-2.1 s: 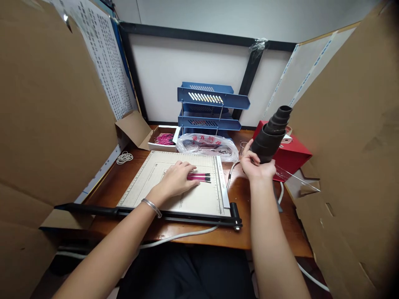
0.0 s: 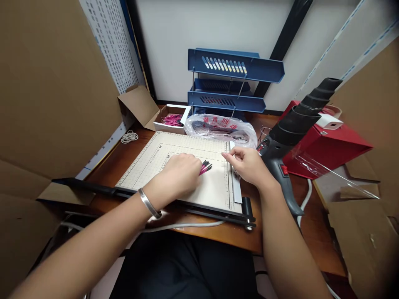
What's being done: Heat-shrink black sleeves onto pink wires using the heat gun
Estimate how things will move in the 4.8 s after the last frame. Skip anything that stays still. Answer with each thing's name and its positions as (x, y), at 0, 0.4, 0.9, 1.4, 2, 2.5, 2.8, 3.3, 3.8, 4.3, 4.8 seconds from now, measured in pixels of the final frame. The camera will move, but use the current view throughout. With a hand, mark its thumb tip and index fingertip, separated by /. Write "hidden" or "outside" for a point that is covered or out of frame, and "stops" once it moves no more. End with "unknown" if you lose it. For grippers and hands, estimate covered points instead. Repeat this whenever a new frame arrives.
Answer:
bunch of pink wires with black sleeves: (201, 170) (195, 170) (165, 116) (174, 116) hidden hidden hidden hidden hidden hidden hidden
bunch of pink wires with black sleeves: hidden hidden hidden hidden hidden hidden hidden hidden (212, 129) (202, 172) (203, 169)
left hand: (194, 174)/(193, 174) (184, 171)/(184, 177) (163, 122)/(160, 123) (176, 118)/(176, 118) (225, 139)/(219, 143) (219, 136)/(215, 143) (224, 135)/(226, 135) (227, 137)/(227, 136) (210, 131)/(211, 134) (195, 173)/(201, 173) (226, 135)/(225, 136)

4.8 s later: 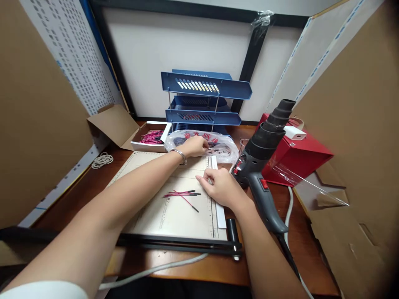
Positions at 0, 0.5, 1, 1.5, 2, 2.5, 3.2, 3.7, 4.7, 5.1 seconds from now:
single pink wire with black sleeve: hidden hidden (212, 151) (182, 192) (181, 195) (181, 195) (181, 195) hidden hidden hidden
single pink wire: hidden hidden hidden hidden hidden hidden (210, 144) (177, 192) (174, 194) (174, 194)
left hand: (209, 151)/(208, 151) (212, 153)/(212, 151) (210, 151)/(211, 152) (183, 203)/(188, 192) (203, 148)/(201, 152) (210, 148)/(204, 142) (210, 145)/(205, 144) (178, 189)/(174, 188) (215, 153)/(215, 150) (217, 153)/(218, 152)

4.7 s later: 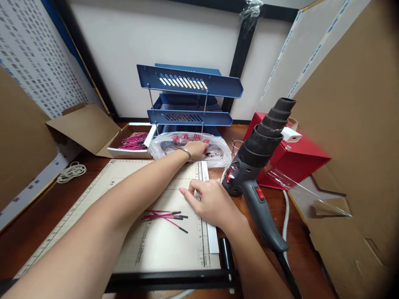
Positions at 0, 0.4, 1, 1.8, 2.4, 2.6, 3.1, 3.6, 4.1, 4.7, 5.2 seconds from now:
small black heat-shrink sleeve: hidden hidden (199, 153) (185, 164) (168, 204) (168, 204) (168, 204) (168, 204) (168, 204) (168, 204) (182, 206)
left hand: (206, 157)/(207, 154) (209, 157)/(209, 156) (198, 156)/(199, 156) (179, 166)/(180, 169) (148, 232)/(153, 208) (150, 244)/(155, 215) (152, 243)/(155, 217) outside outside unknown
right hand: (182, 191)/(195, 200) (184, 190)/(195, 200) (182, 193)/(195, 203) (185, 189)/(197, 200) (176, 213)/(177, 211) (169, 224)/(164, 214) (172, 219)/(171, 211) (173, 228)/(173, 209) (168, 212)/(174, 200) (173, 206)/(173, 205) (193, 208)/(192, 210)

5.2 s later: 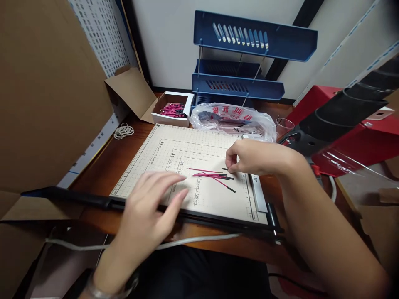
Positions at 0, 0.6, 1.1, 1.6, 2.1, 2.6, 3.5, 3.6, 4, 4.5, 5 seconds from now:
left hand: (180, 194)/(183, 183) (214, 190)/(208, 169) (213, 190)/(209, 168) (212, 191)/(208, 168) stops

